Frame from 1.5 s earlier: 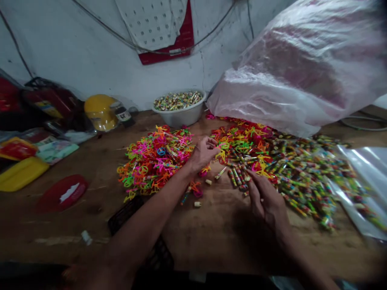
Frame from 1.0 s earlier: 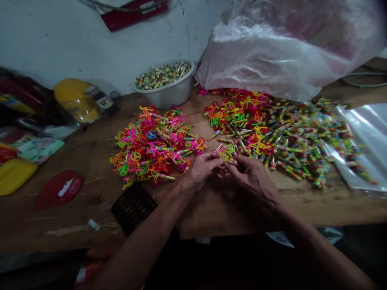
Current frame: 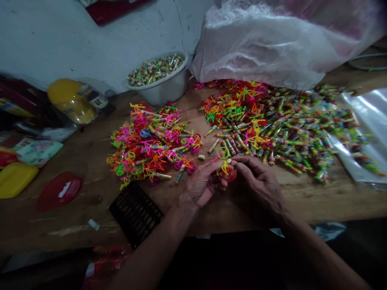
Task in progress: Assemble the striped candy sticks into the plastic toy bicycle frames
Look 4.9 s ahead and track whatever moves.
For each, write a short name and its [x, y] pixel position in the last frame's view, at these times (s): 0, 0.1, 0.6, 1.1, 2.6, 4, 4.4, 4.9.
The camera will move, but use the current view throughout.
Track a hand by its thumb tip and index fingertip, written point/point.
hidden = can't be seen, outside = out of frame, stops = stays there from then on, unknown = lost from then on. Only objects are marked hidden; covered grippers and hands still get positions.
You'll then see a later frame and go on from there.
yellow toy bicycle with green and red wheels: [226, 167] [226, 168] [228, 173] [213, 165] hidden hidden hidden hidden
striped candy stick: [232, 162] [231, 165] [234, 171] [227, 165] hidden hidden hidden hidden
green toy bicycle with orange and red wheels: hidden hidden hidden hidden [208, 129] [234, 173] [234, 184] [234, 177]
striped candy stick: hidden hidden hidden hidden [229, 147] [241, 171] [242, 181] [241, 173]
left hand: [223, 163]/[228, 165] [223, 164]/[229, 166] [228, 169]/[232, 174] [208, 156]/[209, 157] [209, 124]/[204, 122] [232, 172]/[239, 170] [236, 181]/[238, 183] [234, 174]/[240, 176]
right hand: [236, 166]/[231, 162] [236, 167]/[230, 163] [238, 172]/[230, 169] [237, 170]/[230, 164] [239, 153]/[232, 146] [244, 173]/[238, 170] [245, 181]/[239, 181] [246, 174]/[242, 175]

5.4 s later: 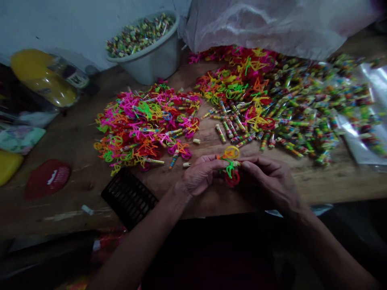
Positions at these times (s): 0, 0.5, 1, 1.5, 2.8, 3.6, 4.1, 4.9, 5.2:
green toy bicycle with orange and red wheels: [231, 168] [235, 173] [204, 143] hidden hidden hidden hidden hidden hidden
striped candy stick: [238, 164] [241, 169] [222, 147] hidden hidden hidden hidden hidden hidden
yellow toy bicycle with yellow and red wheels: hidden hidden hidden hidden [224, 159] [230, 144] [221, 155] [228, 167] [235, 171]
striped candy stick: hidden hidden hidden hidden [240, 141] [244, 133] [232, 155] [242, 163] [242, 166]
left hand: [231, 164]/[234, 163] [239, 168]/[234, 169] [204, 137]/[202, 142] [126, 101]/[117, 91] [219, 162]/[221, 158] [237, 143]/[243, 144] [226, 158]/[226, 156] [228, 167]/[233, 165] [234, 171]/[238, 169]
right hand: [242, 163]/[237, 164] [245, 169]/[241, 175] [244, 158]/[234, 155] [218, 132]/[212, 132] [247, 146]/[245, 136] [248, 145]/[246, 128] [237, 160]/[229, 155] [246, 165]/[241, 159] [250, 167]/[241, 163]

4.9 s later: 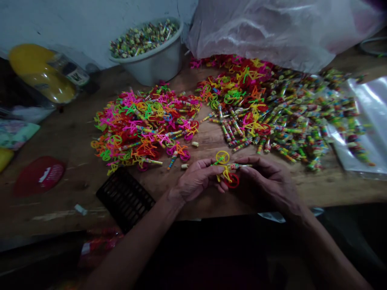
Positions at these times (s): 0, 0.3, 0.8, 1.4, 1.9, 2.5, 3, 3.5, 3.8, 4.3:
striped candy stick: [240, 167] [240, 170] [236, 174] hidden hidden hidden hidden hidden hidden hidden
orange toy bicycle with green wheels and pink handlebar: hidden hidden hidden hidden hidden [209, 84] [212, 141] [219, 152] [219, 156] [221, 162]
striped candy stick: hidden hidden hidden hidden hidden hidden [232, 146] [232, 152] [235, 153] [238, 159]
left hand: [226, 169]/[231, 168] [232, 173]/[236, 172] [233, 173]/[231, 175] [113, 107]/[105, 89] [196, 93]/[196, 93] [214, 86]/[212, 85] [213, 133]/[213, 128] [220, 152]/[223, 149] [218, 154]/[220, 151] [218, 161]/[221, 158]
right hand: [244, 168]/[238, 163] [247, 170]/[238, 166] [243, 176]/[235, 171] [231, 140]/[229, 138] [229, 139]/[224, 132] [223, 135]/[216, 128] [225, 152]/[224, 144] [230, 155]/[223, 150] [240, 158]/[232, 152] [244, 158]/[242, 153]

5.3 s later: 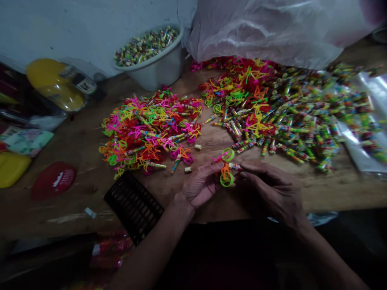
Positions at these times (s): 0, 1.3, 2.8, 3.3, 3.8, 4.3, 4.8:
orange toy bicycle with red wheels: hidden hidden hidden [222, 133] [238, 148] [232, 155] [234, 167]
striped candy stick: hidden hidden hidden [241, 135] [252, 148] [247, 153] [245, 168]
left hand: [223, 167]/[227, 162] [119, 106]/[105, 92] unknown
right hand: [245, 175]/[242, 167] [223, 184]/[214, 181] [237, 148]/[230, 138] [245, 137]/[240, 128] [251, 154]/[246, 144] [254, 157]/[244, 149] [248, 169]/[243, 164]

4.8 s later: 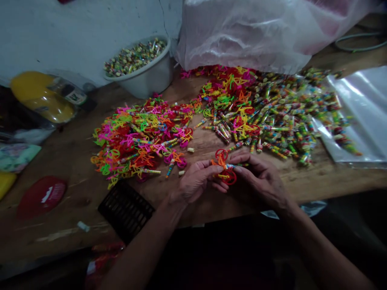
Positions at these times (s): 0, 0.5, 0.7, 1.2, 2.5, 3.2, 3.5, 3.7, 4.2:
orange toy bicycle with red wheels: [224, 167] [225, 173] [227, 173] [229, 178] hidden hidden hidden hidden hidden
striped candy stick: [234, 167] [234, 173] [236, 173] [234, 177] hidden hidden hidden hidden hidden
orange toy bicycle with green wheels: hidden hidden hidden hidden hidden [206, 131] [221, 150] [223, 153] [225, 154]
striped candy stick: hidden hidden hidden hidden [230, 156] [228, 146] [229, 150] [231, 156] [237, 156]
left hand: [224, 168]/[227, 168] [226, 177]/[227, 178] [228, 177]/[230, 178] [231, 181]/[234, 182] [199, 102]/[197, 100] [209, 129]/[207, 129] [223, 149]/[224, 151] [221, 155]/[224, 154] [222, 155]/[226, 155]
right hand: [236, 167]/[232, 163] [236, 175]/[231, 175] [239, 175]/[233, 174] [239, 181]/[231, 179] [224, 154]/[227, 158] [231, 146]/[225, 140] [233, 156]/[227, 148] [234, 158]/[228, 153] [236, 160]/[232, 154]

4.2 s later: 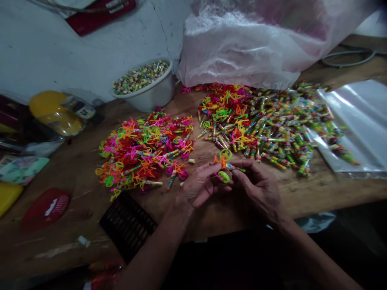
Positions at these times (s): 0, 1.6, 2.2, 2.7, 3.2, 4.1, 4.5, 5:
yellow toy bicycle with lime and red wheels: hidden hidden hidden [197, 93] [205, 134] [218, 164] [226, 173] [228, 180]
striped candy stick: hidden hidden hidden hidden [219, 136] [228, 163] [233, 171] [234, 180]
striped candy stick with cream cap: hidden hidden hidden hidden [228, 140] [245, 162] [252, 166] [253, 177]
left hand: [221, 167]/[225, 167] [138, 117]/[128, 103] [210, 96]/[205, 94] [203, 95]/[199, 100] [209, 144]/[207, 148] [221, 166]/[224, 168] [227, 175]/[232, 173] [230, 184]/[234, 187]
right hand: [235, 172]/[231, 166] [221, 145]/[213, 141] [216, 150]/[208, 142] [212, 148]/[202, 142] [218, 144]/[216, 141] [235, 166]/[229, 165] [237, 174]/[231, 169] [241, 183]/[233, 179]

